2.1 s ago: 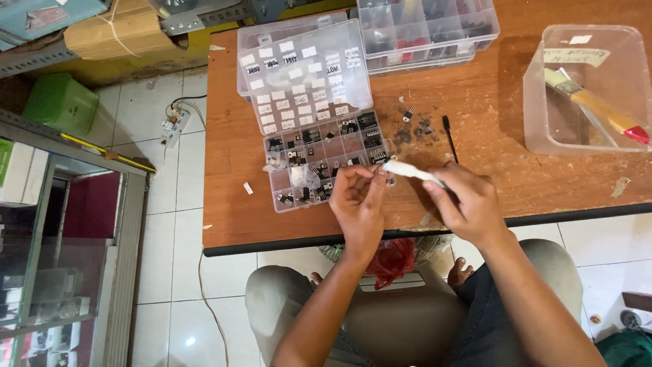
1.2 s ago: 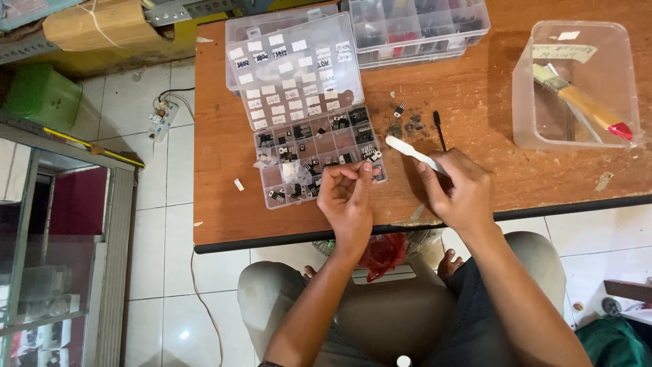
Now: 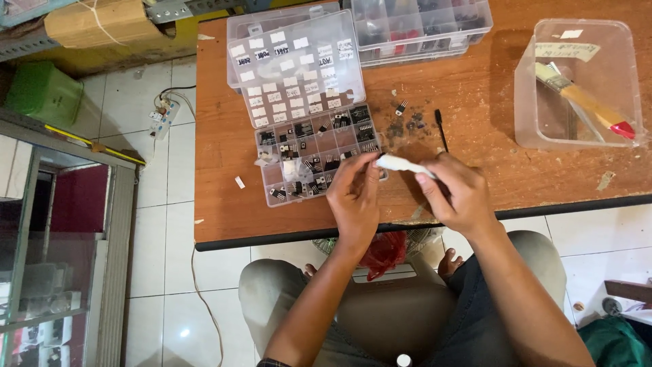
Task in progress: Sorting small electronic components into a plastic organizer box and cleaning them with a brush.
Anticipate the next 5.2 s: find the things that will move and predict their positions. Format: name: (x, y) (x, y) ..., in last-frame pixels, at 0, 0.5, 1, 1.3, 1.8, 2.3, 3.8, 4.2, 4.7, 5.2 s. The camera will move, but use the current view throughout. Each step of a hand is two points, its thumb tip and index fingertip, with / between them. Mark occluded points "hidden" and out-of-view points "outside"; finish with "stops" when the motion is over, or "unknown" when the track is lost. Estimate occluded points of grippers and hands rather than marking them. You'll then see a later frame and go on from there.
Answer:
white toothbrush: (419, 169) (419, 167) (412, 172) (413, 173) (422, 159) (410, 172) (415, 167) (421, 154) (416, 165) (416, 167)
small black transistor: (377, 160) (377, 157) (370, 161) (370, 161) (374, 156) (371, 159) (371, 157) (375, 160) (364, 170) (372, 156)
left hand: (374, 164)/(375, 154) (373, 166)/(372, 156) (370, 164)/(351, 167) (367, 162)/(349, 173) (367, 161)/(350, 177) (368, 162)/(351, 180) (363, 162)/(344, 185) (368, 164)/(349, 185) (360, 171)/(347, 178) (377, 162)/(349, 151)

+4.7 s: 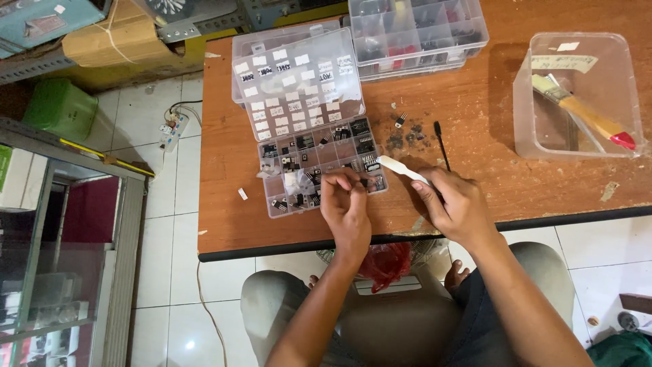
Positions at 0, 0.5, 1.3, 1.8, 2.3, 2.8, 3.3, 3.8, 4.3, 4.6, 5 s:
white toothbrush: (416, 176) (416, 178) (420, 172) (412, 174) (403, 179) (409, 176) (411, 186) (406, 195) (409, 210) (397, 208) (391, 208)
small black transistor: (364, 181) (372, 168) (374, 167) (369, 167) (366, 167) (357, 165) (357, 183) (358, 193) (356, 205) (347, 200) (343, 193)
left hand: (360, 182)/(347, 190) (376, 174)/(349, 163) (374, 175)/(359, 152) (364, 171)/(356, 160) (363, 173)/(352, 165) (353, 172)/(335, 163) (350, 190)/(332, 178) (353, 203)/(333, 186) (351, 212)/(331, 197) (344, 204)/(327, 190) (348, 198)/(332, 181)
right hand: (416, 184)/(417, 182) (415, 184)/(416, 186) (419, 181)/(419, 180) (415, 180)/(415, 181) (407, 180)/(406, 176) (413, 186)/(414, 188) (421, 198)/(411, 193) (420, 205)/(409, 204) (423, 223)/(409, 214) (413, 223)/(397, 214) (400, 213)/(388, 200)

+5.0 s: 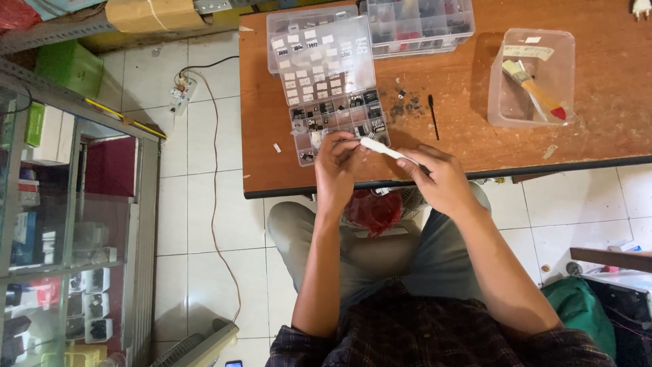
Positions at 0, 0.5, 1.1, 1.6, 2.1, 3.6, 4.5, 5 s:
white toothbrush: (394, 154) (397, 149) (386, 156) (386, 153) (403, 151) (398, 102) (399, 141) (393, 148)
small black transistor: (362, 143) (363, 141) (356, 144) (342, 150) (301, 144) hidden hidden hidden
small black transistor: (400, 94) (400, 94) (400, 94) (400, 94) (400, 94) hidden (373, 150) (362, 147)
left hand: (365, 146)/(354, 135) (360, 148)/(353, 137) (361, 145)/(347, 137) (347, 155)/(333, 151) (301, 148)/(296, 140) (375, 155)/(377, 159) (373, 156)/(373, 159) (356, 150)/(365, 154)
right hand: (400, 158)/(393, 149) (401, 157)/(398, 150) (387, 165)/(384, 158) (389, 162)/(387, 159) (403, 157)/(404, 153) (404, 115)/(409, 107) (402, 155)/(400, 152) (395, 155)/(394, 152)

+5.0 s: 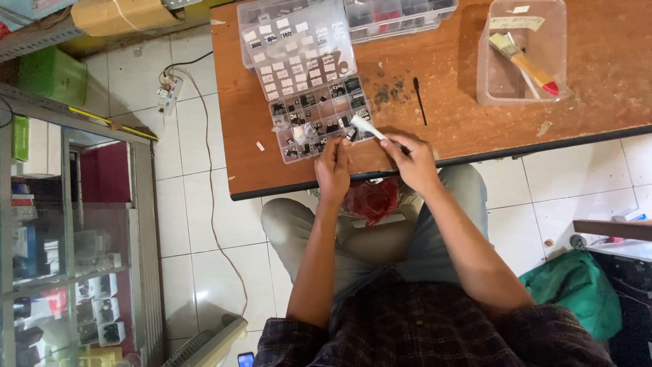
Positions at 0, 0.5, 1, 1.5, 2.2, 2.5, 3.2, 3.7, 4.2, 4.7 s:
white toothbrush: (379, 136) (383, 151) (389, 140) (391, 156) (393, 169) (398, 161) (393, 162) (393, 164) (394, 166) (393, 161)
small black transistor: (348, 137) (352, 145) (350, 136) (352, 144) (358, 157) (362, 154) (356, 159) stops
left hand: (340, 141)/(351, 145) (347, 147)/(357, 154) (341, 144)/(350, 148) (345, 146)/(355, 158) (350, 157)/(362, 169) (351, 156)/(363, 167) (347, 163)/(359, 169) stops
right hand: (382, 144)/(381, 140) (390, 156)/(384, 153) (394, 145)/(391, 138) (399, 166)/(393, 160) (401, 178)/(393, 170) (407, 168)/(397, 159) (403, 169)/(395, 162) stops

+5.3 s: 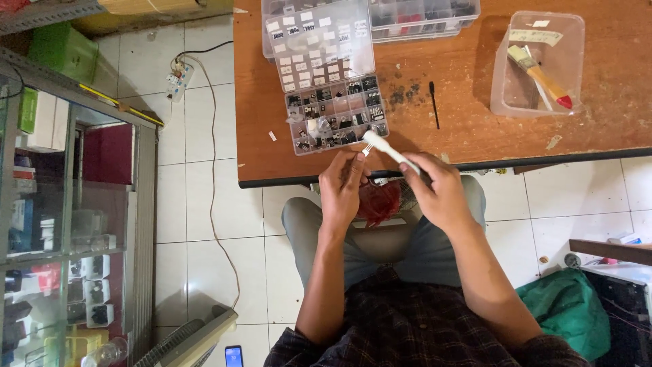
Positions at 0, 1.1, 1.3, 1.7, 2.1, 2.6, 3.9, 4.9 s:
white toothbrush: (395, 155) (395, 155) (390, 156) (397, 151) (399, 154) (398, 161) (361, 144) (375, 124)
small black transistor: (366, 151) (360, 147) (359, 148) (358, 148) (363, 149) (366, 153) (335, 141) (349, 119)
left hand: (357, 155)/(367, 159) (351, 152)/(361, 157) (350, 152)/(362, 156) (349, 151)/(360, 159) (354, 152)/(364, 161) (358, 157)/(367, 165) (332, 142)/(340, 149) (349, 124)/(348, 123)
right hand: (405, 168)/(397, 161) (403, 167)/(396, 157) (398, 167)/(392, 156) (405, 162)/(399, 152) (409, 162)/(402, 154) (407, 169)/(401, 160) (368, 149)/(362, 143) (379, 126)/(373, 120)

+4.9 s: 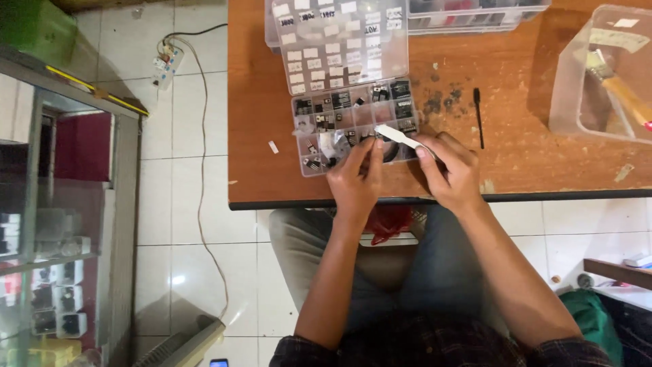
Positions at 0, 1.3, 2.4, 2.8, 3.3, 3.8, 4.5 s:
white toothbrush: (412, 144) (408, 148) (410, 140) (406, 149) (406, 139) (402, 155) (401, 158)
small black transistor: (378, 136) (369, 139) (365, 139) (365, 140) stops
left hand: (378, 142)/(377, 140) (367, 143)/(364, 134) (364, 146)/(359, 144) (366, 147)/(357, 144) (367, 148)/(357, 147) (358, 148)/(347, 148) (369, 150)/(349, 138)
right hand: (418, 147)/(410, 137) (410, 150)/(404, 149) (416, 149)/(412, 144) (411, 157)/(407, 154) (413, 150)/(410, 145) (409, 161)/(406, 160) (406, 165)/(405, 163)

